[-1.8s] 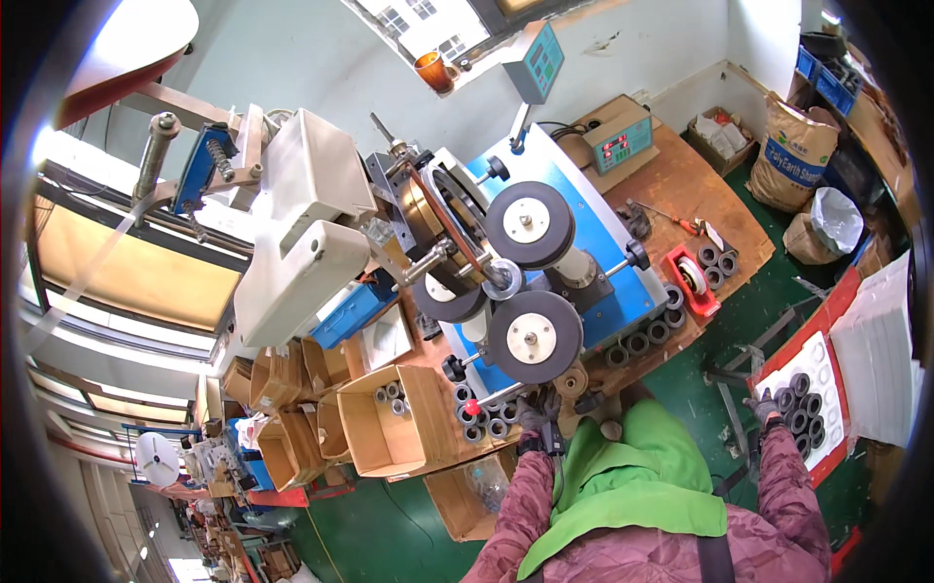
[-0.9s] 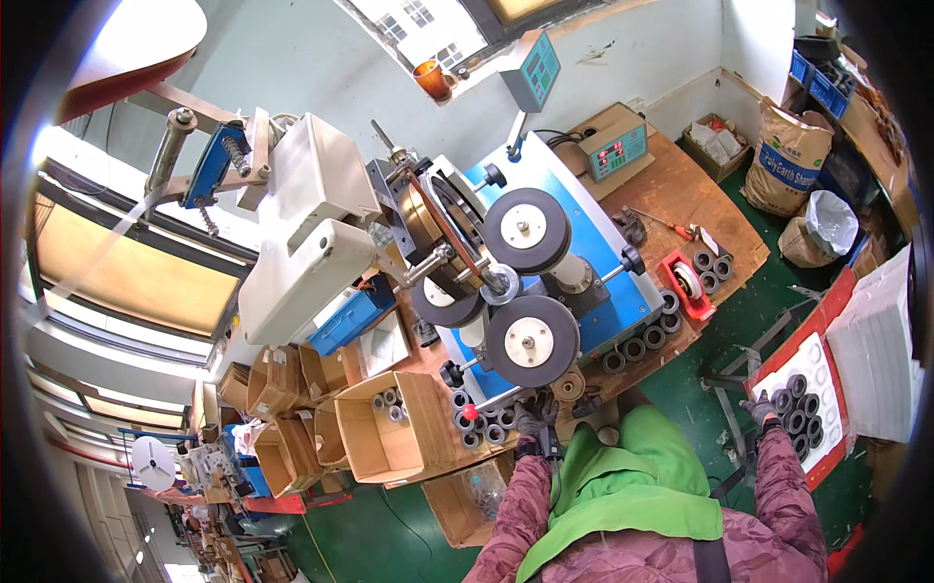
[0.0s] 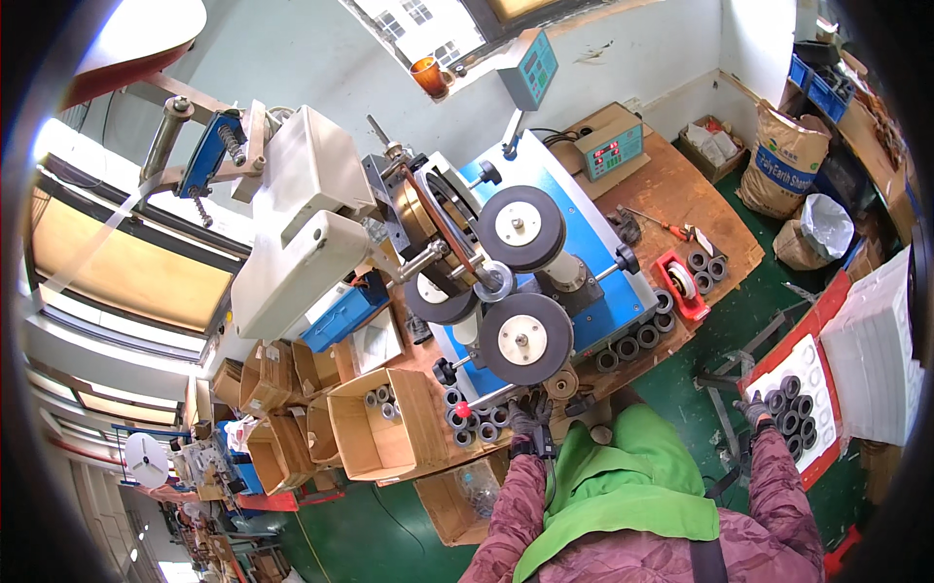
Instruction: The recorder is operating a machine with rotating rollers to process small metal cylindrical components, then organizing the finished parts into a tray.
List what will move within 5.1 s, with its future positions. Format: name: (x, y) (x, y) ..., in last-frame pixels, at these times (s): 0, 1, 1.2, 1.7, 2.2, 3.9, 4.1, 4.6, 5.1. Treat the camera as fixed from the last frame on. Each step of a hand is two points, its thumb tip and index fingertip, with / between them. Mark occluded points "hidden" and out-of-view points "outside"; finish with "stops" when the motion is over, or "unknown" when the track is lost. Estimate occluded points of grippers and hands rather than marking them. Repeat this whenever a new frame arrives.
silver tape-wrapped metal ring: (493, 280) (493, 280) (493, 280) (493, 280) (493, 280) (514, 277) (509, 282) (532, 301) (650, 405)
left hand: (508, 400)/(526, 392) (508, 399)/(525, 391) (509, 400)/(525, 396) (509, 400)/(527, 394) (496, 410)/(509, 403) (503, 275)/(505, 266) (500, 276)/(501, 270) (526, 305)/(529, 296) (639, 403)/(637, 400)
right hand: (733, 406)/(757, 392) (731, 404)/(757, 391) (732, 404)/(758, 391) (734, 403)/(759, 392) (741, 402)/(750, 382) (501, 261)/(507, 255) (492, 261)/(488, 248) (517, 275)/(520, 274) (638, 365)/(648, 365)

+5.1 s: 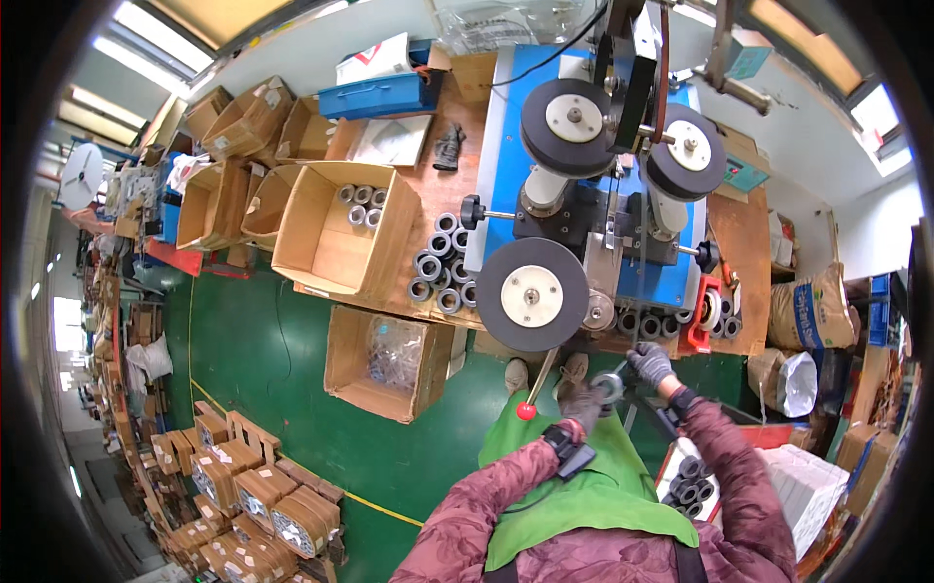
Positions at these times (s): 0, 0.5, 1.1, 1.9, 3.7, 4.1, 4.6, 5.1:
silver tape-wrapped metal ring: (607, 388) (558, 353) (499, 312) stops
dark gray metal ring: hidden hidden (705, 464) (644, 295) (635, 178) (637, 176) (655, 177) (650, 199)
black roller on swing arm with red-knob lever: (531, 296) (531, 296) (531, 296) (531, 296) (531, 296) (552, 259) (597, 246) (602, 238)
left hand: (603, 379)/(600, 374) (474, 337)/(466, 328) (460, 331)/(455, 330) (431, 353)/(429, 347) (465, 309)/(473, 306) (475, 334)/(488, 350) (484, 266)/(484, 258) (482, 249)/(482, 243)
right hand: (627, 345)/(632, 351) (635, 433)/(629, 437) (674, 475)/(696, 463) (617, 305)/(639, 266) (637, 195)/(622, 159) (645, 201)/(632, 161) (651, 200)/(649, 158) (765, 331)/(771, 317)

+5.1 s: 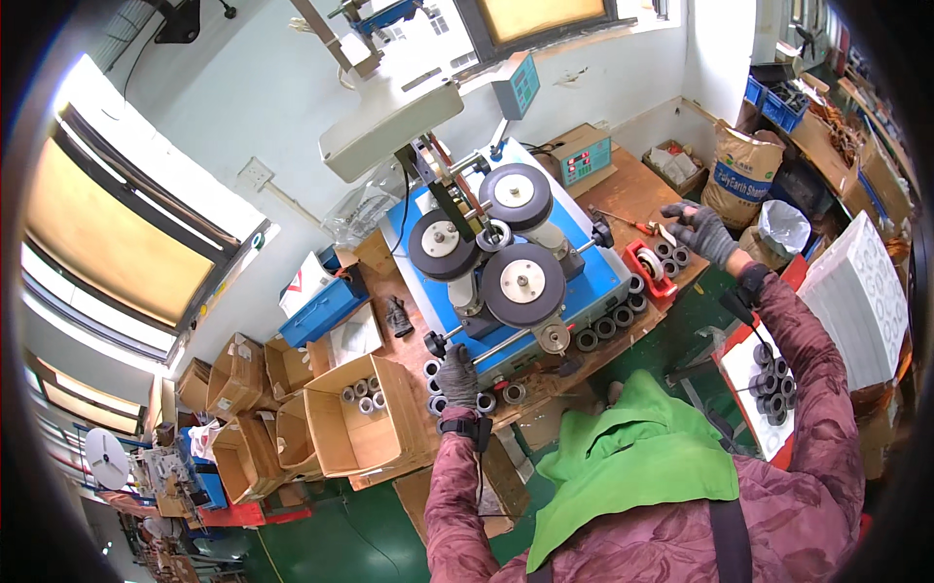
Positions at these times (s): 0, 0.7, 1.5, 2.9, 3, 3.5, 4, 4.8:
dark gray metal ring: (493, 235) (493, 235) (493, 235) (500, 222) (498, 224) (499, 225) (504, 218) (499, 216)
left hand: (463, 351)/(460, 348) (455, 353)/(441, 340) (460, 346)/(458, 333) (491, 257)/(486, 251) (487, 257)/(483, 251) (482, 256)/(477, 249) (503, 278)/(487, 256) (634, 314)/(631, 320)
right hand: (672, 228)/(668, 216) (527, 105)/(522, 97) (478, 191)/(484, 189) (573, 297)/(574, 292) (552, 256)/(552, 252) (471, 226)/(477, 231) (483, 220)/(481, 212) (497, 217)/(490, 207)

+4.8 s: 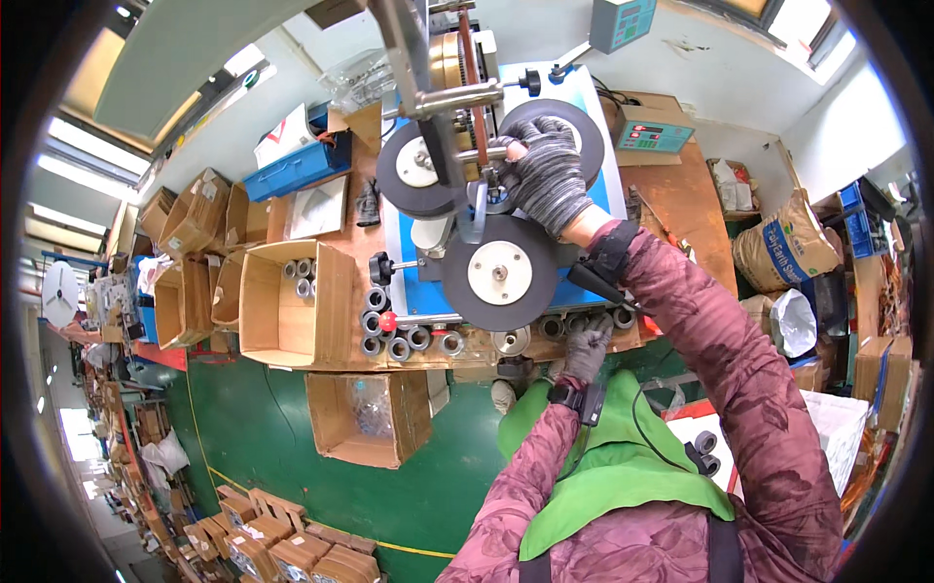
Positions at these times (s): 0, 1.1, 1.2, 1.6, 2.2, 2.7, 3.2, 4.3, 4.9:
silver tape-wrapped metal ring: (452, 344) (452, 344) (452, 344) (452, 344) (452, 344) (452, 344) (452, 344) (452, 344) (456, 386)
small black scissors: hidden (421, 450) (414, 453) (400, 421) (411, 435) (416, 423) (414, 426) (553, 405) (493, 384)
left hand: (609, 331)/(603, 335) (439, 448)/(439, 448) (431, 450)/(432, 450) (419, 419)/(421, 420) (426, 430)/(428, 431) (433, 417)/(433, 417) (428, 422)/(428, 423) (467, 383)/(458, 367) (453, 384)/(455, 368)
right hand: (504, 166)/(500, 148) (494, 171)/(495, 161) (495, 171)/(495, 161) (483, 177)/(490, 164) (492, 175)/(499, 164) (494, 174)/(500, 165) (489, 174)/(496, 161) (577, 413)/(567, 395) (509, 400)/(518, 397)

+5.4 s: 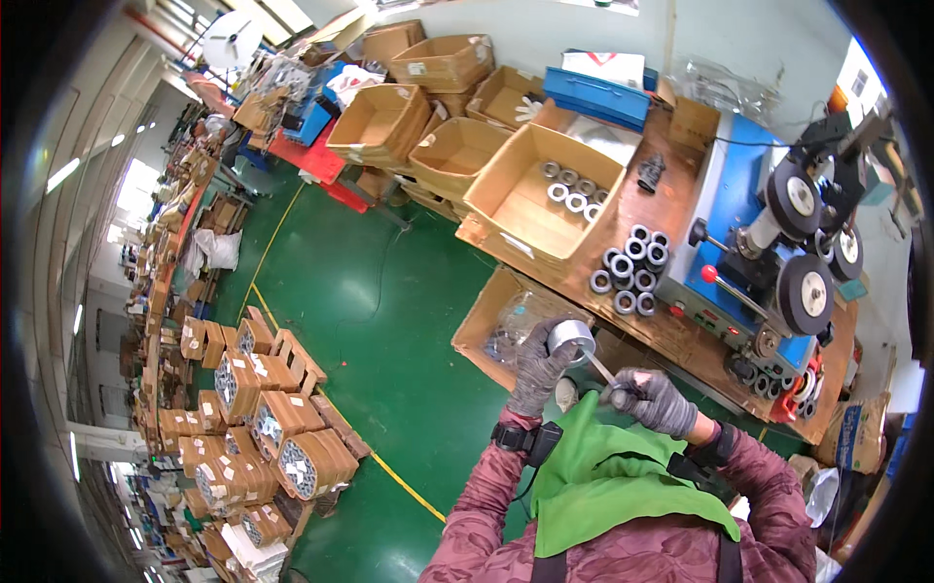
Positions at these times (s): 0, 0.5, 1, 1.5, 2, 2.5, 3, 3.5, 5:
silver tape-wrapped metal ring: (571, 341) (519, 332) (488, 325) (454, 358) (457, 371) (462, 374) (536, 345) (578, 358) (687, 389)
small black scissors: (609, 376) (528, 299) (502, 286) (507, 283) (471, 351) (591, 334) (696, 335) stops
left hand: (578, 347)/(567, 322) (523, 337)/(510, 310) (471, 348)/(470, 334) (450, 356)/(455, 356) (459, 371)/(459, 369) (456, 372)/(459, 370) (531, 339)/(531, 336) (574, 352)/(572, 350) (685, 387)/(674, 382)
right hand: (606, 403)/(597, 400) (543, 308)/(533, 302) (515, 294)/(503, 304) (516, 288)/(525, 289) (487, 362)/(489, 380) (583, 347)/(580, 347) (722, 405)/(730, 401) (782, 421)/(788, 422) (773, 415)/(761, 429)

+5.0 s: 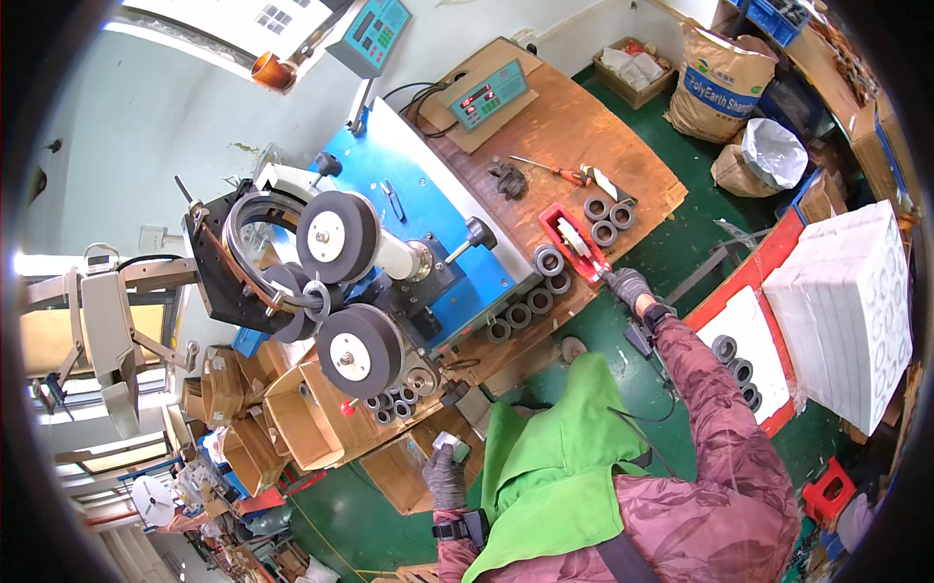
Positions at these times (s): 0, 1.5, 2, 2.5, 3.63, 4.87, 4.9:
silver tape-wrapped metal ring: (451, 447) (400, 444) (405, 450) (443, 434) (474, 406) stops
short strip of clear adhesive tape: (600, 271) (410, 438) (430, 404) (439, 394) (447, 419) hidden hidden
left hand: (448, 449)/(450, 444) (408, 457)/(411, 439) (407, 461)/(408, 439) (435, 466)/(429, 435) (430, 416)/(430, 416) (483, 419)/(472, 399) (482, 421)/(472, 402)
right hand: (602, 274)/(614, 290) (419, 456)/(425, 440) (438, 444)/(428, 415) (436, 426)/(423, 405) (474, 410)/(454, 396) (539, 364)/(538, 351) (552, 345)/(552, 331)

